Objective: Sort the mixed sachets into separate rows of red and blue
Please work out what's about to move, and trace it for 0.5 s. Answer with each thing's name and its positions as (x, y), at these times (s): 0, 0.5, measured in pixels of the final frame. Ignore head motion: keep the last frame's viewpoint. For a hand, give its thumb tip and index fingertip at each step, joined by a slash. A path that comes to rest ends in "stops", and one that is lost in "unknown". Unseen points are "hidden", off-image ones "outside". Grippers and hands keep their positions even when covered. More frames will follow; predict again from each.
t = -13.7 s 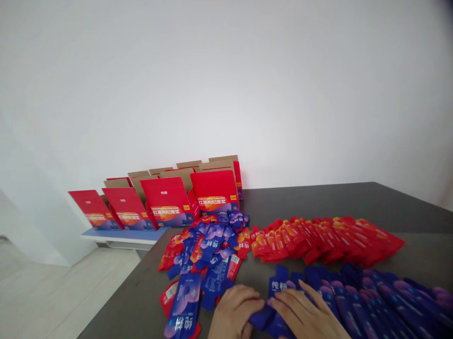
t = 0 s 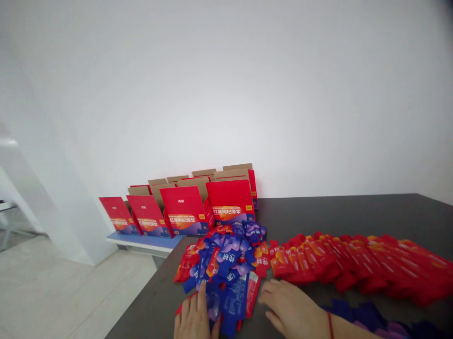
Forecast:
blue sachet: (211, 303) (222, 292)
left hand: (204, 317)/(203, 284) (212, 293)/(211, 270)
right hand: (270, 316)/(260, 310) (276, 327)/(256, 299)

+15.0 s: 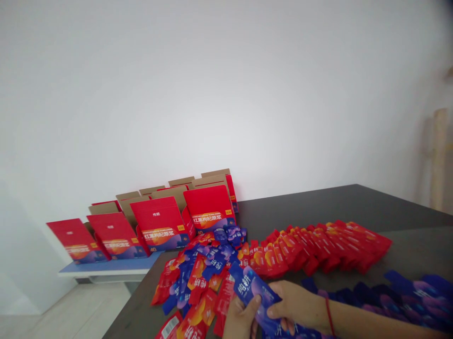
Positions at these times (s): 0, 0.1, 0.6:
blue sachet: (259, 299) (260, 302) (268, 319)
left hand: (258, 296)/(259, 314) (260, 298)/(261, 313) (254, 289)/(257, 300)
right hand: (269, 319)/(264, 312) (272, 321)/(265, 314) (277, 325)/outside

